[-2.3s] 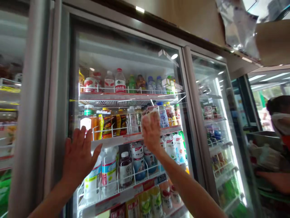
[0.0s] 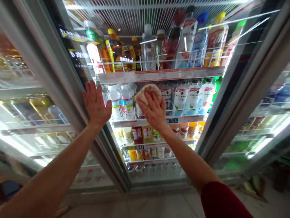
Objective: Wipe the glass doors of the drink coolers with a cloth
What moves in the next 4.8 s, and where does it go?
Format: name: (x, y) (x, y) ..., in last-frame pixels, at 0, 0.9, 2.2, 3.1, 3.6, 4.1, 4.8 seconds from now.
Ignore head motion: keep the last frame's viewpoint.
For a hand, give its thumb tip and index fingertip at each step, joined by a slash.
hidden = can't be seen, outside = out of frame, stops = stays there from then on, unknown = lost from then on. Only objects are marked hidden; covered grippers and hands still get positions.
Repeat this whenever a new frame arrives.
beige cleaning cloth: (148, 98) (175, 103) (196, 108) (149, 119) (197, 129) (173, 140) (145, 153)
left hand: (112, 103)/(99, 89) (114, 110)/(103, 97) (114, 110)/(103, 97) (123, 122)/(113, 113) (129, 143)/(123, 137) (127, 146)/(120, 137) (145, 162)/(145, 157)
right hand: (151, 107)/(148, 97) (175, 111)/(172, 102) (184, 116)/(185, 107) (148, 128)/(146, 120) (186, 131)/(191, 124) unknown

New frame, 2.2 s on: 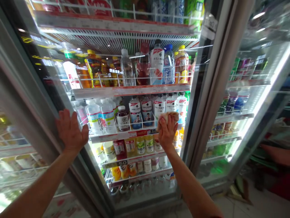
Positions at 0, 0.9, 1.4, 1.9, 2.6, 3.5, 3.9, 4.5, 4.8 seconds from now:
beige cleaning cloth: (169, 119) (126, 132) (173, 138) (153, 151) (125, 169) (100, 177) (99, 175) (133, 176) (123, 178)
left hand: (88, 125)/(74, 113) (98, 137)/(85, 129) (107, 159)/(98, 154) (104, 163)/(96, 154) (125, 180)/(124, 173) (114, 174)/(111, 171) (113, 173)/(110, 169) (127, 176)/(129, 172) (122, 180)/(123, 176)
right hand: (160, 127)/(159, 118) (126, 141)/(122, 134) (165, 141)/(167, 134) unknown

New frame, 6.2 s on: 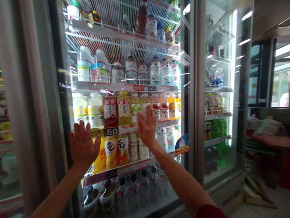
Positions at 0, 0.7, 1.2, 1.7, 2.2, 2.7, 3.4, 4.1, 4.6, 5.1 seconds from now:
beige cleaning cloth: (146, 114) (173, 132) (165, 136) (150, 139) (161, 148) (180, 144) (97, 177) (155, 159) (152, 156) (178, 137)
left hand: (101, 137)/(89, 124) (109, 149)/(101, 138) (103, 164)/(95, 153) (91, 177)/(82, 165) (98, 180)/(90, 167) unknown
right hand: (145, 122)/(146, 112) (161, 138)/(163, 129) (153, 144)/(153, 135) (138, 149)/(137, 140) (152, 155)/(153, 146) (170, 149)/(174, 140) (104, 187)/(97, 179) (151, 170)/(150, 161) (148, 165)/(146, 156) (168, 144)/(170, 135)

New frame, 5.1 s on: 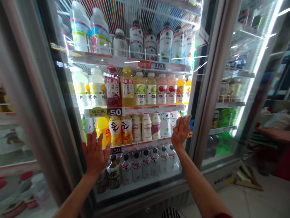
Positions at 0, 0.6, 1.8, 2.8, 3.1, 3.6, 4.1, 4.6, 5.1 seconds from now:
beige cleaning cloth: (184, 122) (168, 110) (156, 102) (142, 86) (125, 96) (140, 91) (123, 81) (103, 61) (102, 45)
left hand: (109, 145)/(102, 135) (101, 134)/(89, 123) (99, 122)/(86, 108) (117, 115)/(111, 98) (134, 104)/(133, 89) (138, 96)/(139, 84) (122, 89)/(126, 77) (114, 74)/(117, 61) (120, 66)/(119, 50)
right hand: (172, 128)/(175, 119) (160, 118)/(163, 108) (153, 111)/(150, 101) (139, 100)/(135, 86) (143, 112)/(140, 101) (163, 101)/(166, 90) (162, 102)/(165, 90) stops

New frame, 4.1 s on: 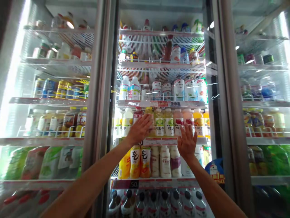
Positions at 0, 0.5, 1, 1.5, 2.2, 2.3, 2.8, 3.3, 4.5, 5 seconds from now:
beige cleaning cloth: (148, 120) (137, 109) (137, 100) (153, 106) (163, 123) (152, 106) (132, 117) (144, 118) (173, 118) (176, 128)
left hand: (146, 125)/(150, 117) (142, 116)/(145, 108) (146, 110)/(147, 101) (157, 114)/(159, 105) (163, 130)/(168, 123) (158, 119)/(160, 110) (135, 123)/(137, 113) (138, 126)/(137, 112) (137, 124)/(132, 112) (142, 131)/(140, 119)
right hand: (180, 136)/(182, 126) (180, 137)/(181, 127) (180, 137)/(181, 127) (182, 138)/(183, 127) (184, 140)/(185, 129) (184, 140)/(186, 129) (181, 140)/(182, 129) (139, 130)/(138, 121) (174, 126)/(172, 118) (178, 136)/(176, 128)

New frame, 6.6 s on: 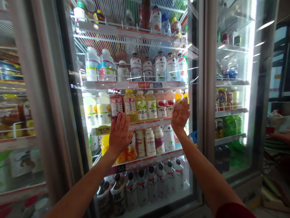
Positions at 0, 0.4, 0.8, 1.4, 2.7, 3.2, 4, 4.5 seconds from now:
beige cleaning cloth: (183, 105) (186, 97) (176, 89) (168, 88) (179, 136) (183, 146) (128, 165) (102, 159)
left hand: (132, 130)/(130, 117) (116, 120)/(108, 106) (111, 119)/(103, 105) unknown
right hand: (172, 113)/(179, 103) (174, 105)/(179, 95) (166, 97)/(169, 87) (157, 99)/(158, 87) (172, 143)/(172, 135) (172, 154)/(174, 146) (130, 172)/(122, 168) (104, 173)/(93, 168)

